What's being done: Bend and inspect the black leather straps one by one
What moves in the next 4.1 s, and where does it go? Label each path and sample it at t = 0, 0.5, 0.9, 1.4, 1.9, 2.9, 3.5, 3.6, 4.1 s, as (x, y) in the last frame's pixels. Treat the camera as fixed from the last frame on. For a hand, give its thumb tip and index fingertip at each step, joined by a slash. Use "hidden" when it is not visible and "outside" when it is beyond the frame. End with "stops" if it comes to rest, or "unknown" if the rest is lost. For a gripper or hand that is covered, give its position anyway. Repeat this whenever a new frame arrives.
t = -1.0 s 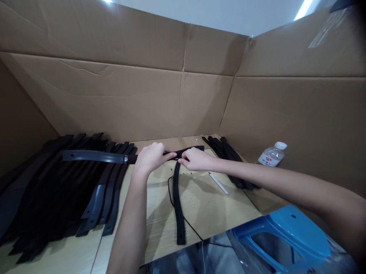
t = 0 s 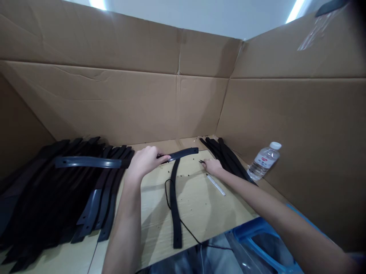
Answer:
long black strap with glossy grey end: (129, 163) (130, 163) (133, 163) (151, 170) (156, 194) (156, 197) stops
white pen-like tool: (216, 185) (216, 185) (216, 185) (214, 182) (194, 171) (184, 193) stops
left hand: (171, 157)/(164, 163) (172, 157)/(163, 164) (175, 158)/(166, 164) (183, 172)/(172, 179) (180, 193)/(169, 200) (179, 201)/(170, 202) (176, 189)/(167, 202) (176, 191)/(167, 202) (175, 193)/(167, 203)
right hand: (204, 169)/(205, 164) (205, 168)/(206, 164) (208, 177)/(213, 175) (208, 179)/(210, 180) (195, 172)/(192, 173) (187, 194)/(184, 193) stops

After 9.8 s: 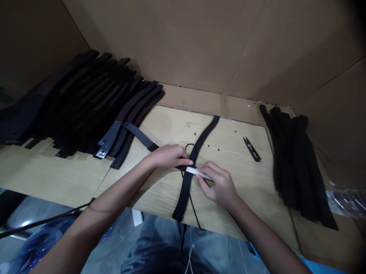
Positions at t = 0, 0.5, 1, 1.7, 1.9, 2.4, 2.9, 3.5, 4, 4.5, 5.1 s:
white pen-like tool: (198, 173) (206, 173) (205, 172) (196, 172) (196, 172) (204, 172) (204, 172) (200, 169) (197, 170) (192, 170) (195, 171)
right hand: (200, 176)/(196, 174) (206, 175)/(203, 173) (205, 175)/(203, 173) (199, 175)/(195, 172) (198, 174)/(194, 171) (205, 174)/(203, 172) (206, 174)/(203, 172) (201, 172)/(199, 171) (197, 171)/(201, 174) (194, 170)/(198, 174) (195, 173)/(193, 173)

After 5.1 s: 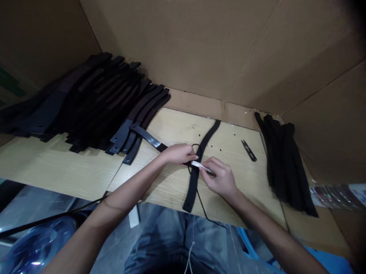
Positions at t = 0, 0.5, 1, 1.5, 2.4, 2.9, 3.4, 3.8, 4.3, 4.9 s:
white pen-like tool: (202, 167) (207, 169) (204, 165) (203, 165) (202, 166) (202, 165) (204, 166) (204, 166) (200, 167) (237, 153)
left hand: (198, 157)/(187, 163) (199, 156)/(186, 163) (199, 156)/(186, 164) (199, 156)/(185, 164) (198, 156)/(186, 162) (198, 156)/(186, 163) (198, 156)/(186, 163) (198, 156)/(187, 163) (198, 156)/(186, 164) (192, 162)/(190, 167)
right hand: (203, 169)/(200, 168) (207, 170)/(205, 169) (205, 166)/(203, 167) (204, 165)/(206, 169) (202, 167)/(199, 169) (203, 165)/(200, 166) (204, 166)/(203, 168) (203, 166)/(203, 169) (199, 168)/(197, 167) (235, 154)/(233, 154)

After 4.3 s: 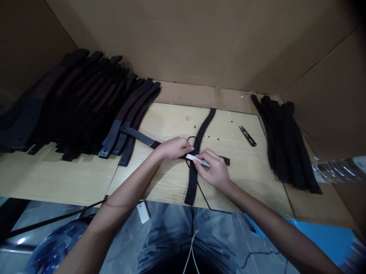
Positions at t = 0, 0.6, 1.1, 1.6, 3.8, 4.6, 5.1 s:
long black strap with glossy grey end: (170, 149) (171, 150) (173, 149) (174, 148) hidden (16, 63) outside
white pen-like tool: (197, 160) (234, 141) (237, 141) (232, 143) (228, 144) stops
left hand: (194, 149)/(183, 158) (188, 156)/(187, 161) (192, 162)/(190, 161) (194, 161)/(188, 160) unknown
right hand: (196, 160)/(195, 160) (233, 142)/(231, 142) (236, 140)/(235, 141) (232, 144)/(230, 142) (231, 145)/(228, 144) stops

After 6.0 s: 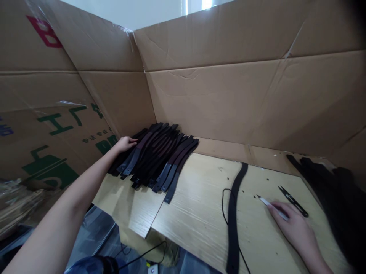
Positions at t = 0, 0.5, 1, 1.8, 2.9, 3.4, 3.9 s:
left hand: (137, 144)/(138, 141) (136, 144)/(137, 143) (136, 143)/(137, 143) (141, 145)/(141, 144) (124, 150)/(127, 146) (124, 149)/(126, 146) (131, 142)/(130, 140)

